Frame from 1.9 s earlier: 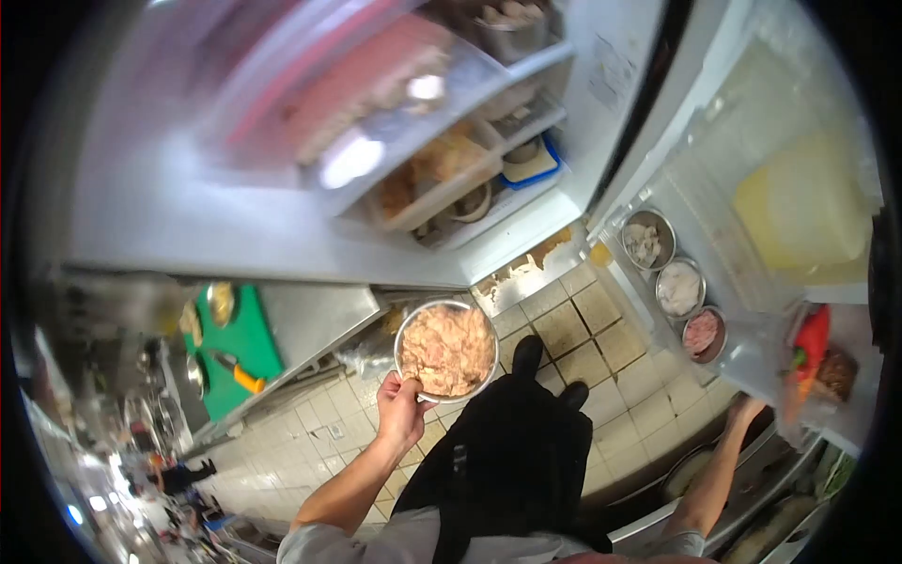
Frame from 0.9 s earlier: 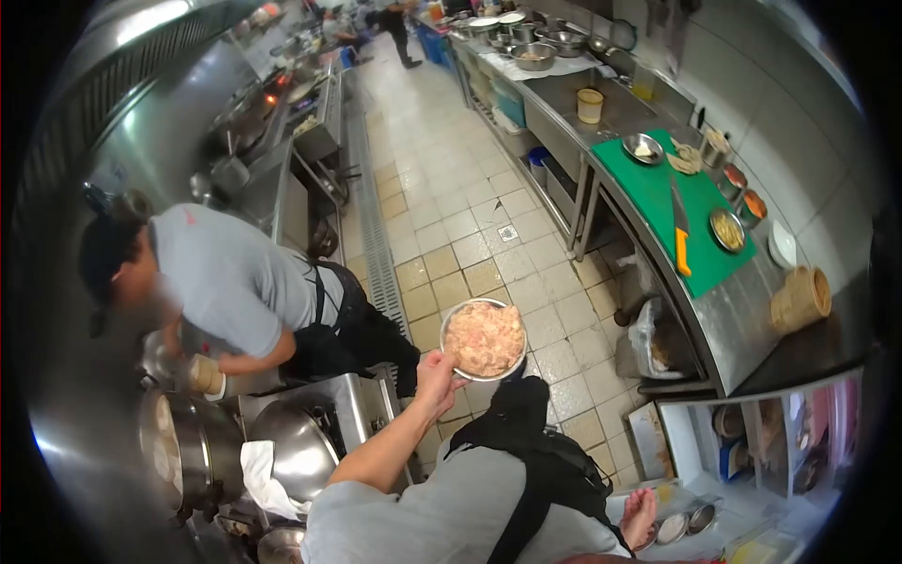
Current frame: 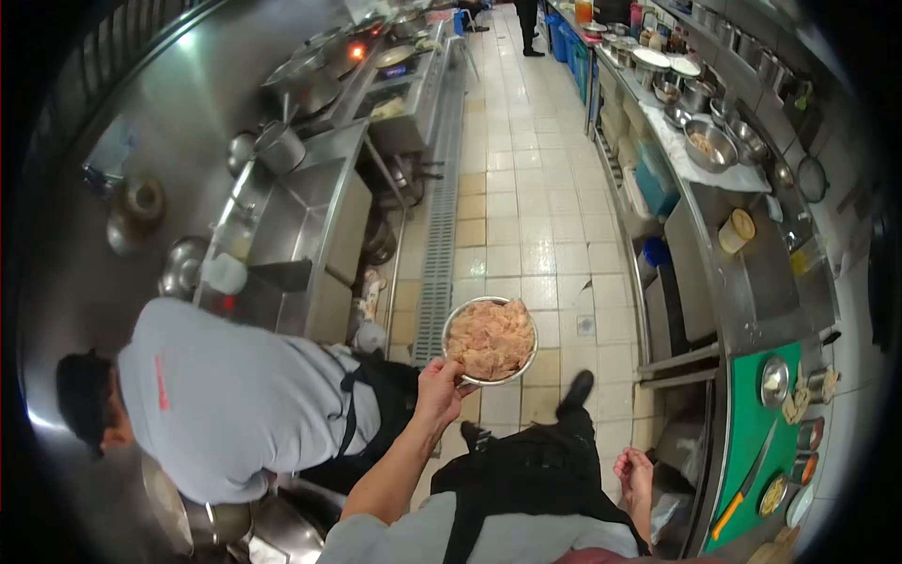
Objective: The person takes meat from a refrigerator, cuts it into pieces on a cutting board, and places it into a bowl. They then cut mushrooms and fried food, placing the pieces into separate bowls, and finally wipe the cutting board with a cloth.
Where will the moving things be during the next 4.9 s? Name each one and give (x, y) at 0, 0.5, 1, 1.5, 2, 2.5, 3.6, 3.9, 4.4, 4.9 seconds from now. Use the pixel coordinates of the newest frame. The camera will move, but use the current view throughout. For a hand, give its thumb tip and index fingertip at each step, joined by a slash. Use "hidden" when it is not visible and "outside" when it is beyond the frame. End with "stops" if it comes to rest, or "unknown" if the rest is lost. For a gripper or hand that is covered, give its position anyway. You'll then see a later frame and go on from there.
metal bowl of raw chicken: (489, 340) (429, 179) (346, 132) (331, 121) (331, 121) hidden hidden hidden hidden hidden
left hand: (460, 368)/(454, 365) (418, 224)/(414, 221) (342, 156)/(341, 159) (335, 147)/(335, 152) (473, 162)/(474, 162) (559, 247)/(574, 254) (739, 518)/(734, 521) (689, 547)/(686, 544) outside outside
right hand: (633, 450)/(628, 451) (638, 240)/(635, 246) (561, 215)/(558, 220) (537, 215)/(536, 222) (563, 294)/(560, 305) (553, 429)/(547, 425) (526, 489)/(526, 481) (510, 559)/(512, 552) outside outside

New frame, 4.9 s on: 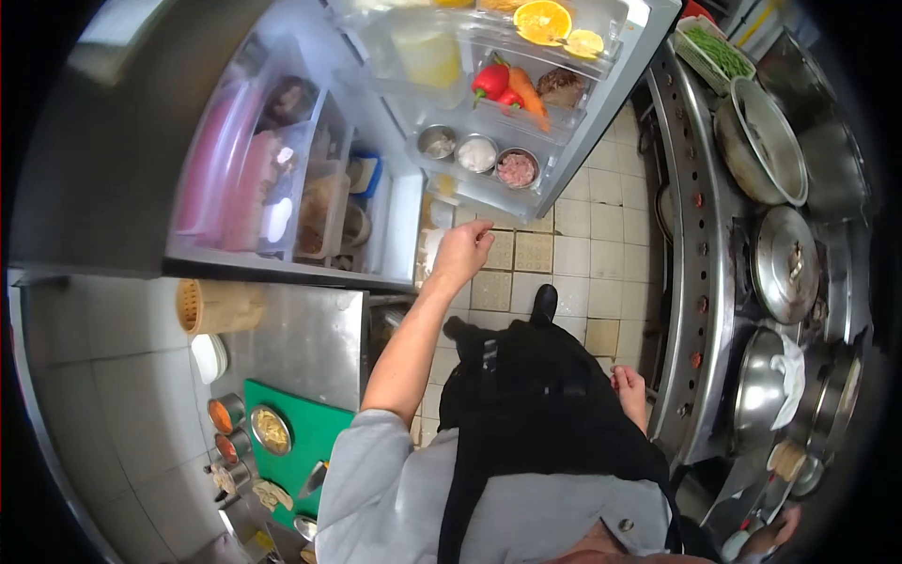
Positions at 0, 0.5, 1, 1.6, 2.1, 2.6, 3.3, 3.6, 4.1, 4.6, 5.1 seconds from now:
handful of pink meat: (516, 169) (516, 169) hidden hidden (508, 173) (512, 169) (465, 152) (457, 144) (486, 141) (513, 183) (471, 204)
left hand: (490, 235)/(489, 223) (511, 173)/(508, 169) (524, 151)/(519, 146) (507, 163)/(501, 155) (502, 170)/(495, 166) (519, 152)/(515, 144) (460, 144)/(468, 144) (452, 134)/(464, 134) (480, 134)/(487, 142) (502, 168)/(513, 170) (461, 188)/(465, 184)
right hand: (618, 367)/(611, 372) (675, 258)/(672, 269) (664, 299)/(664, 307) (663, 282)/(663, 290) (661, 269)/(662, 277) (654, 274)/(656, 284) (654, 210)/(649, 217) (660, 123)/(658, 121) (618, 147)/(613, 150) (526, 195)/(516, 193) (514, 213)/(518, 223)

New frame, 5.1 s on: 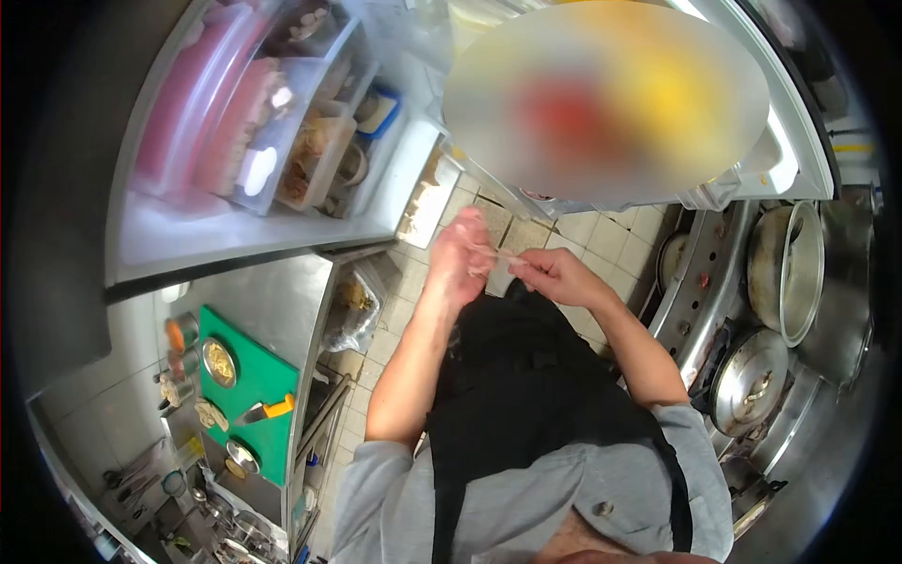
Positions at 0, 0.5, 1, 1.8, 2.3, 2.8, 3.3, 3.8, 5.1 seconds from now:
refrigerator door: (613, 110) (613, 110) (613, 110) (504, 131) (282, 345) (299, 209) stops
handful of pink meat: (474, 243) (368, 262) (365, 309) (357, 504) (285, 488) (244, 448) (255, 428) stops
yellow-handled knife: (265, 412) (265, 412) (265, 412) (265, 412) (263, 409) (275, 384) (284, 389) (281, 395) (284, 407)
left hand: (469, 215)/(476, 214) (339, 253)/(366, 235) (333, 296)/(359, 301) (347, 502)/(349, 497) (289, 491)/(283, 480) (253, 455)/(252, 450) (259, 437)/(244, 428) (250, 441)/(239, 436) (252, 435)/(247, 432)
right hand: (515, 268)/(516, 276) (533, 195)/(534, 180) (624, 235)/(623, 227) (645, 290)/(630, 276) (286, 449)/(272, 438) (286, 419)/(267, 409) (287, 432)/(282, 414) (285, 437)/(282, 420) (287, 444)/(283, 433)

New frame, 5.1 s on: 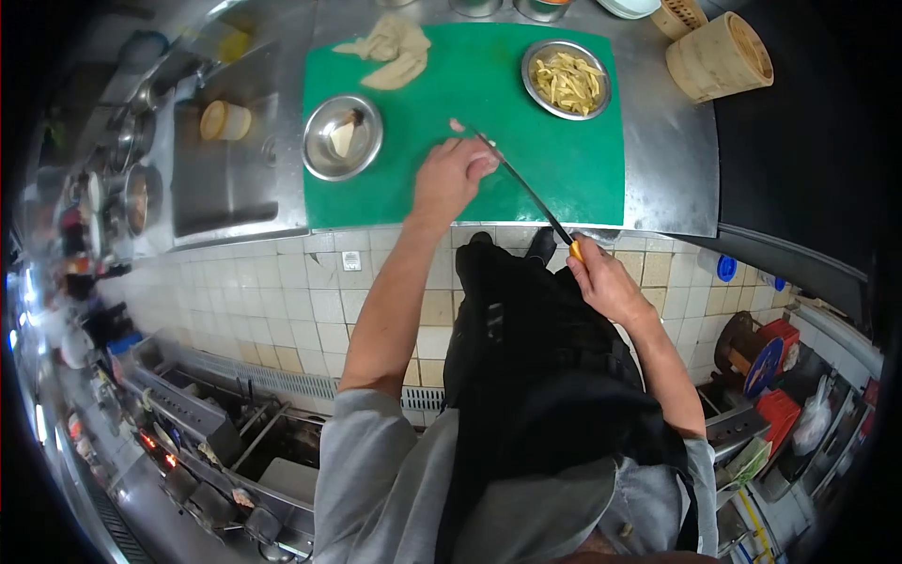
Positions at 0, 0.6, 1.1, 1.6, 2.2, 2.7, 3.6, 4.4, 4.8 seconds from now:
yellow-handled knife: (533, 197) (530, 201) (525, 190) (513, 194) (515, 200) (495, 189) (504, 212) (498, 213) (477, 196)
left hand: (483, 161)/(481, 150) (479, 158)/(480, 144) (487, 170)/(481, 146) (478, 168)/(481, 153) (473, 175)/(473, 164) (474, 173)/(477, 164) (471, 176)/(469, 167) (461, 178)/(458, 169) (463, 177)/(462, 170)
right hand: (572, 260)/(579, 244) (566, 258)/(576, 248) (567, 259)/(579, 250) (553, 252)/(564, 241) (563, 267)/(575, 256) (537, 252)/(547, 241) (548, 276)/(560, 266) (546, 275)/(558, 262) (524, 259)/(536, 248)

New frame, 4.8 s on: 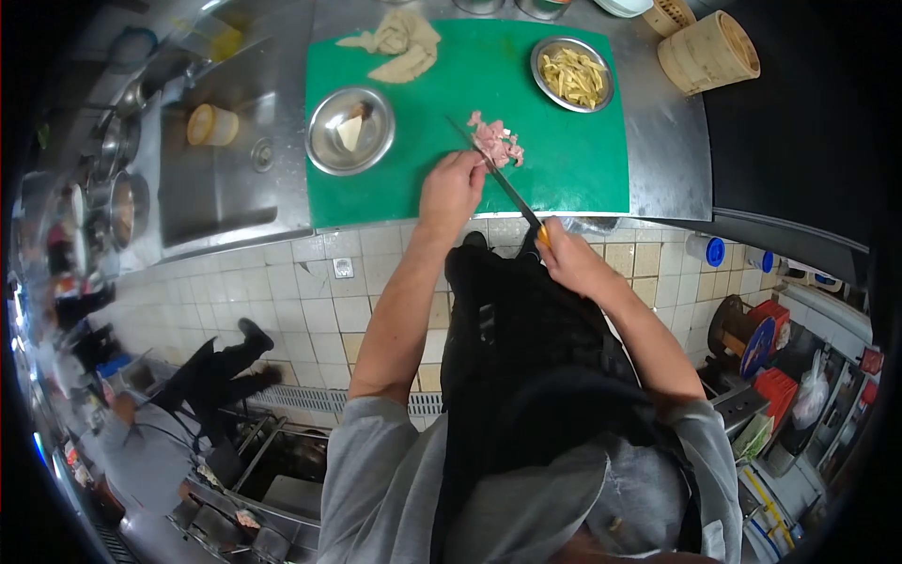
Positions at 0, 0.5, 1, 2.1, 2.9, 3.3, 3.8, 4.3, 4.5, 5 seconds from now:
handful of pink meat: (496, 142) (501, 146) hidden (573, 74) stops
yellow-handled knife: (503, 183) (580, 171) (642, 193) (673, 215) (664, 188) (643, 203) (526, 168) (528, 152) (529, 148) (539, 164)
white mushroom wedge: (348, 134) (348, 134) (348, 134) (348, 134) (348, 134) (347, 131) (346, 127) (470, 109) (480, 121) (479, 127)
left hand: (480, 167)/(479, 161) (515, 181)/(491, 137) (534, 151)/(520, 134) (539, 121)/(538, 106) (599, 67)/(593, 60) (347, 131)/(329, 118) (342, 139)/(332, 123) (458, 123)/(458, 101) (474, 128)/(476, 108) (482, 140)/(466, 117)
right hand: (543, 247)/(554, 236) (601, 250)/(613, 242) (643, 264)/(650, 257) (669, 278)/(671, 271) (671, 253)/(673, 246) (647, 268)/(650, 262) (556, 241)/(563, 235) (560, 224)/(567, 203) (567, 220)/(572, 199) (579, 239)/(585, 214)

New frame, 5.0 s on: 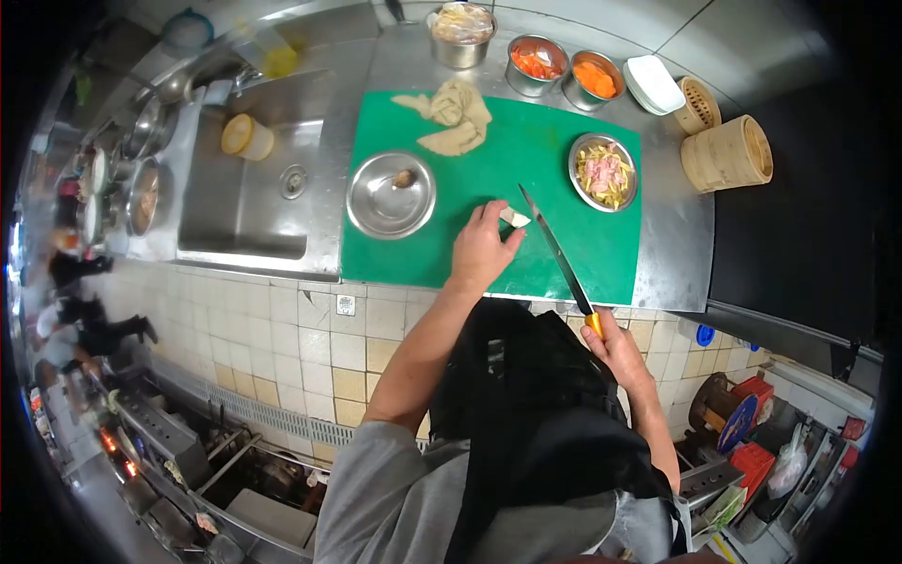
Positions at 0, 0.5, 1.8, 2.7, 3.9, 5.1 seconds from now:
yellow-handled knife: (561, 259) (559, 263) (568, 293) (552, 255) (545, 263) (541, 262)
right hand: (586, 331)/(594, 309) (587, 334)/(594, 312) (597, 364)/(604, 345) (570, 323)/(580, 307) (570, 329)/(579, 316) (565, 328)/(575, 317)

